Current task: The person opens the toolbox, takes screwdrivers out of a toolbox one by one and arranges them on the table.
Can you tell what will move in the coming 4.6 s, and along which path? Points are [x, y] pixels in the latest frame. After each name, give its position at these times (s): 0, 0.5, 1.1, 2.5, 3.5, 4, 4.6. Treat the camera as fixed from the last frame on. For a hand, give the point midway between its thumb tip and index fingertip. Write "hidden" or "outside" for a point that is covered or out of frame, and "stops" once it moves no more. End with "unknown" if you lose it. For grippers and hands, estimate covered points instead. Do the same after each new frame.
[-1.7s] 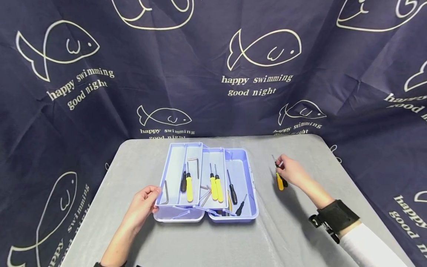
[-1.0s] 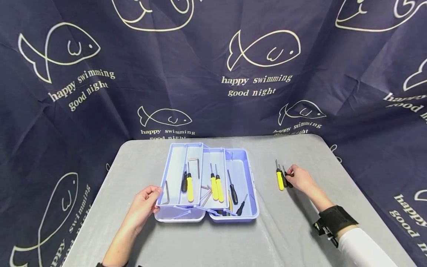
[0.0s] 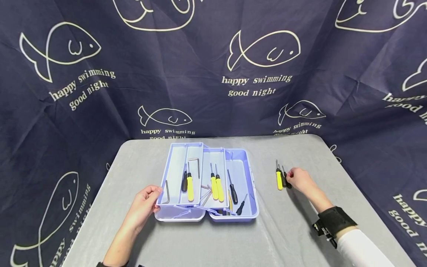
yellow-handled screwdriver: [189, 185] [189, 185] [189, 185] [190, 189] [195, 180] [214, 175] [255, 170]
right hand: [289, 180] [275, 170] [213, 165] [185, 189] [189, 179] [208, 174] [253, 168]

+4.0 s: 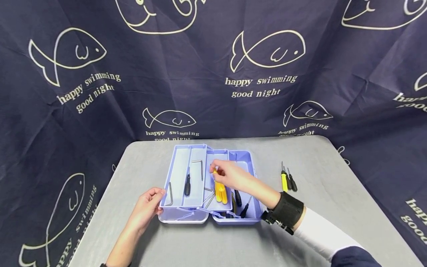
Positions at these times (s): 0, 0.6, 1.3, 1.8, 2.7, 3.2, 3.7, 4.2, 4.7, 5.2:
yellow-handled screwdriver: [217, 177] [259, 172] [299, 173] [297, 179] [297, 182] stops
right hand: [210, 176] [256, 170] [299, 172] [298, 178] [298, 181] [297, 180] [296, 180] [281, 172] [245, 162] [200, 174]

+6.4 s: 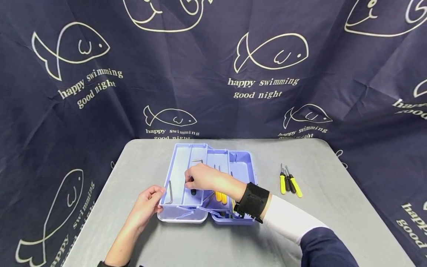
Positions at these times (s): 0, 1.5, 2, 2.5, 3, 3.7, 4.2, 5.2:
black screwdriver: [191, 185] [237, 172] [270, 174] [295, 179] [301, 184] stops
right hand: [184, 188] [232, 171] [265, 172] [294, 179] [300, 183] [301, 185] [302, 185] [298, 182]

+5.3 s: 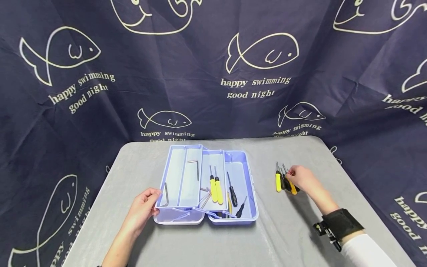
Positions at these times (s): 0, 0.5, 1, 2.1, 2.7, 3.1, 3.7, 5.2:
yellow-handled screwdriver: [218, 188] [218, 188] [218, 188] [219, 190] [217, 189] [217, 189] [219, 190] [250, 179]
right hand: [287, 178] [252, 169] [220, 175] [212, 188] [210, 186] [211, 185] [212, 186] [243, 172]

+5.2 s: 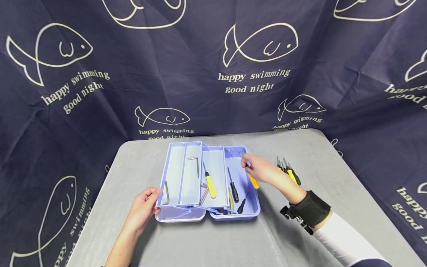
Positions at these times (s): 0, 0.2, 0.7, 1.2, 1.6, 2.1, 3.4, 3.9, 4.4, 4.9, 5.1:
yellow-handled screwdriver: [250, 176] [263, 174] [296, 175] [303, 180] stops
right hand: [244, 169] [259, 168] [293, 171] [301, 174] [301, 175] [301, 176] [300, 177] [267, 161] [216, 167] [203, 181] [203, 184]

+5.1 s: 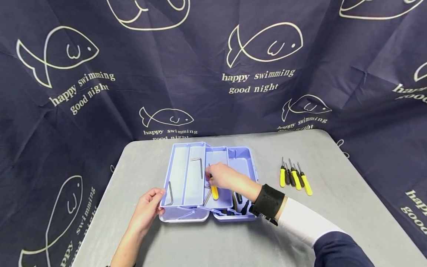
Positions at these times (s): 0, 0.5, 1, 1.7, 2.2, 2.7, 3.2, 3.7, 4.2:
yellow-handled screwdriver: [213, 185] [214, 185] [215, 185] [232, 174] [262, 172] [298, 173] [310, 180] stops
right hand: [206, 184] [207, 186] [208, 185] [226, 172] [257, 168] [294, 169] [309, 175] [310, 178] [312, 178]

